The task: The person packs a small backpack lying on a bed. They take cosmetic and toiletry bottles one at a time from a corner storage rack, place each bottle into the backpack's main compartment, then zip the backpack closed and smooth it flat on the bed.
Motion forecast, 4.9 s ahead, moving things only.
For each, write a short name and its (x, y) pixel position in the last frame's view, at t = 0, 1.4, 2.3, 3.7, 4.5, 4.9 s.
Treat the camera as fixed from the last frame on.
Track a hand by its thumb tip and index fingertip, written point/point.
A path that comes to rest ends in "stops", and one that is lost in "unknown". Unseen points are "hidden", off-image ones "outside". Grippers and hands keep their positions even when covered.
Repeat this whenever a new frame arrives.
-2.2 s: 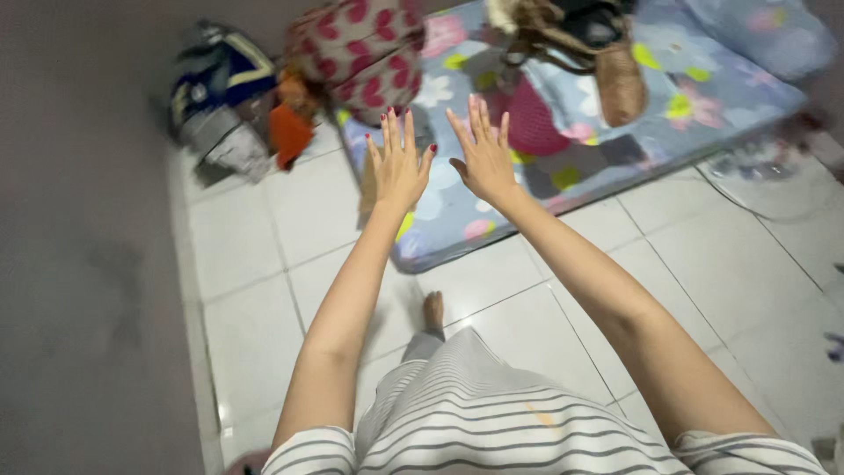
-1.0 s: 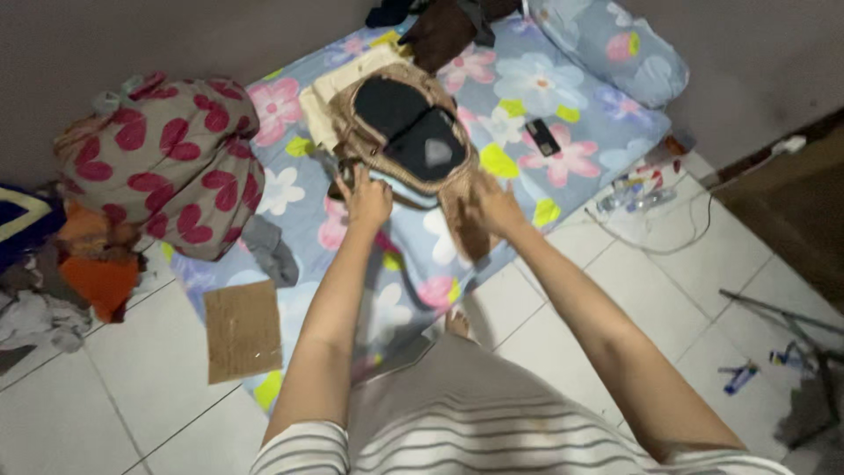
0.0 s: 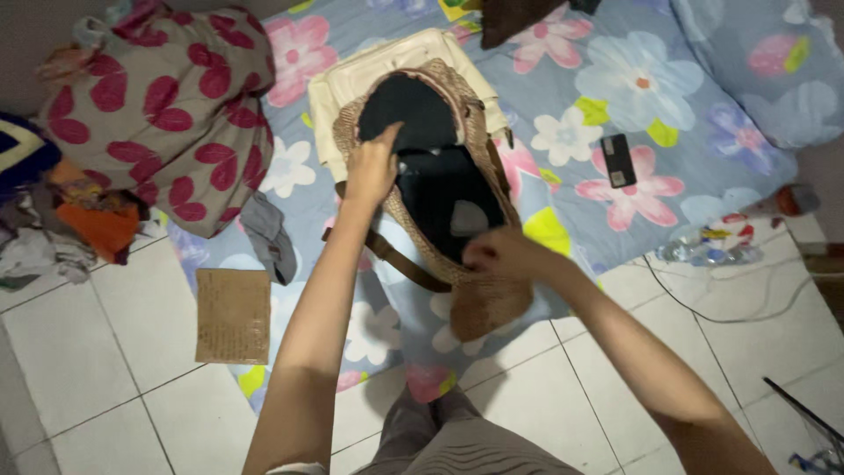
teal bottle with white cap: hidden (448, 215) (361, 258) outside outside outside
left hand: (393, 157)/(400, 121) (432, 188)/(430, 148) (390, 298)/(363, 265) outside outside outside
right hand: (471, 261)/(469, 259) (456, 237)/(466, 207) (370, 261)/(357, 241) outside outside outside

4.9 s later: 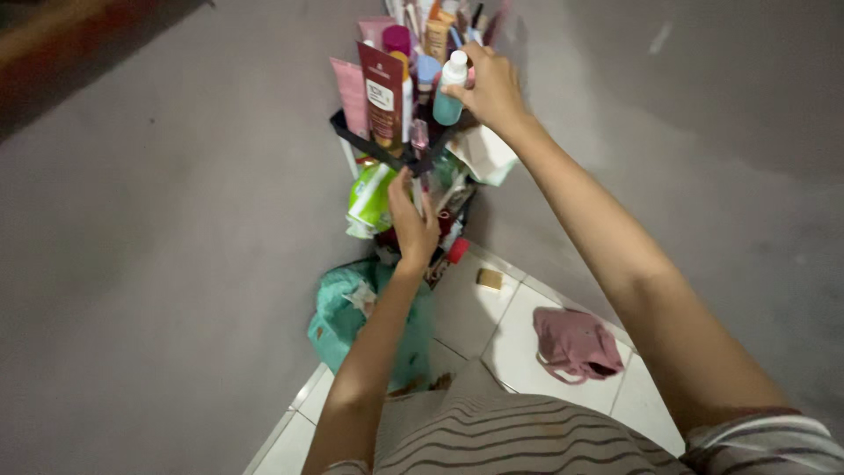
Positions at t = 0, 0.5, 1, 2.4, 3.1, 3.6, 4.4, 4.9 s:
teal bottle with white cap: (450, 90) (423, 100) (449, 100) stops
left hand: (423, 194)/(405, 170) (442, 210)/(434, 189) (575, 198)/(580, 166) outside unknown
right hand: (444, 91)/(459, 59) (420, 109)/(432, 64) (586, 145)/(609, 102) unknown

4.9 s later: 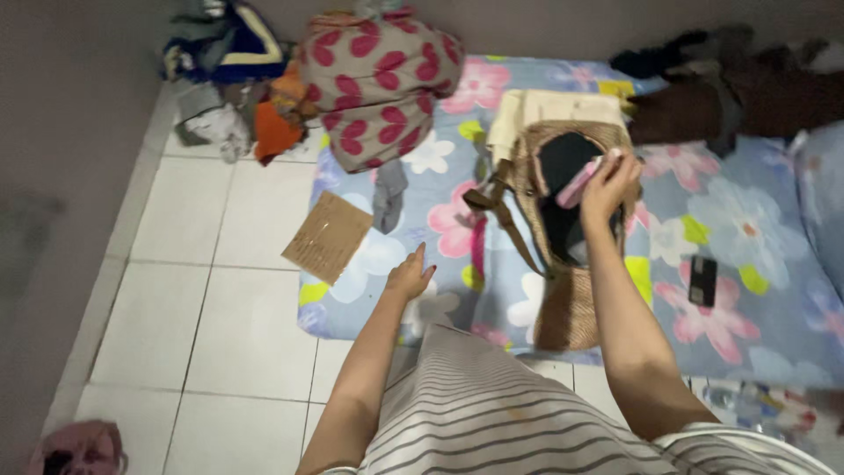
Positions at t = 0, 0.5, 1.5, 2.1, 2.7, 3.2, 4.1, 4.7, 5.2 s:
pink spray bottle with white top: (585, 179) (269, 276) outside outside outside outside outside hidden hidden
left hand: (437, 266)/(423, 238) (285, 307)/(206, 273) outside outside outside outside outside outside (202, 330)/(186, 308)
right hand: (612, 145)/(618, 143) (225, 236)/(225, 237) outside outside unknown

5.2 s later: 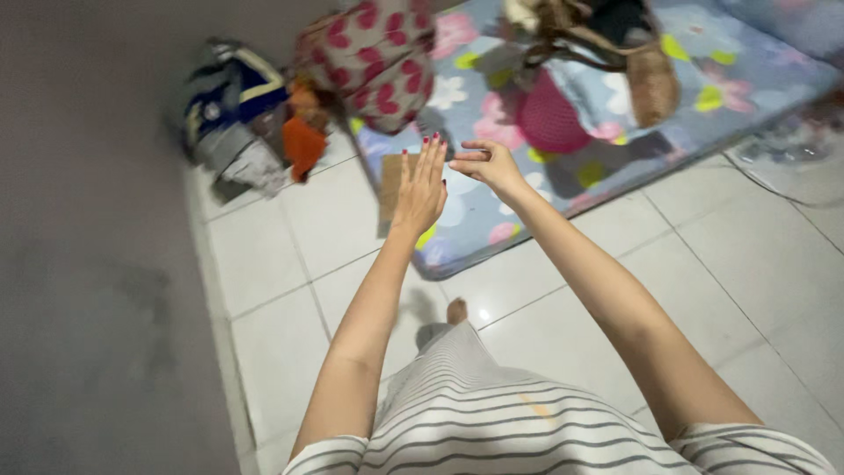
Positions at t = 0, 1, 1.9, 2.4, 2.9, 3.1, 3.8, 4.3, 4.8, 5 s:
slim lavender bottle: hidden hidden hidden hidden hidden hidden hidden (603, 42) (631, 21) (616, 35)
small brown backpack with black lining: (608, 26) (608, 26) (598, 22) outside (596, 19) (596, 28) (592, 34) (598, 26) (613, 0) (613, 0)
left hand: (442, 183)/(441, 143) (585, 61)/(583, 53) (590, 49)/(583, 39) (574, 3)/outside (580, 10)/(583, 12) (583, 30)/(581, 29) (569, 56)/(573, 49) (569, 72)/(570, 62) (582, 58)/(578, 44) (591, 50)/(582, 47)
right hand: (450, 163)/(460, 140) (628, 79)/(648, 52) (625, 69)/(623, 65) (638, 16)/(633, 20) (583, 3)/outside outside (585, 56)/(593, 46) (603, 70)/(596, 54) (631, 24)/(627, 11) (619, 30)/(620, 23)

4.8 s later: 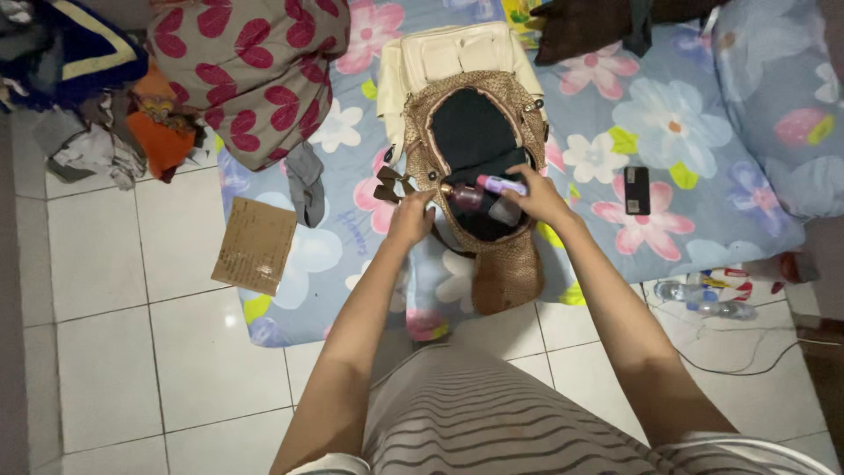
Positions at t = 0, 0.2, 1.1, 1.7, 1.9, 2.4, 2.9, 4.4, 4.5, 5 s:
slim lavender bottle: (502, 186) (471, 204) outside outside outside outside outside outside outside outside
left hand: (437, 206)/(439, 184) (435, 213)/(435, 196) outside outside outside outside outside outside outside outside
right hand: (498, 192)/(506, 168) (464, 211)/(476, 195) outside outside outside outside outside outside outside outside

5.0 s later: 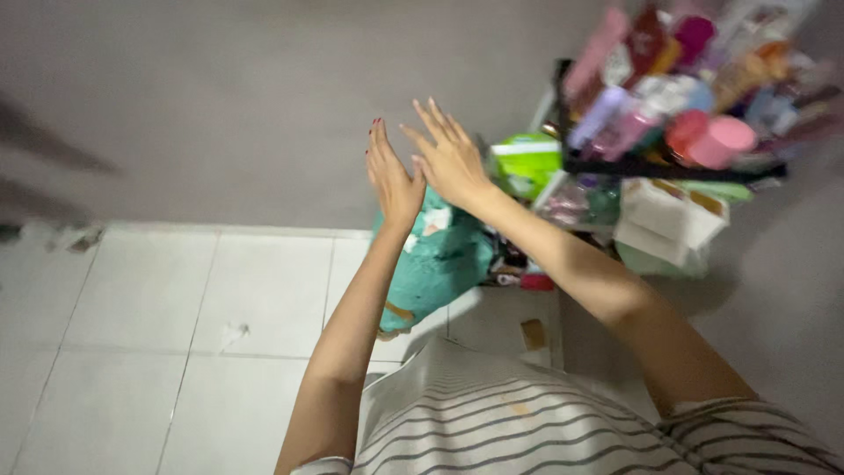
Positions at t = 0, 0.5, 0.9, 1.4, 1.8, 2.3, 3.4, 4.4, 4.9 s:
left hand: (417, 155)/(378, 122) (150, 283)/(68, 272) outside outside outside outside outside outside outside
right hand: (416, 161)/(402, 126) (178, 265)/(115, 247) outside outside outside outside outside outside outside

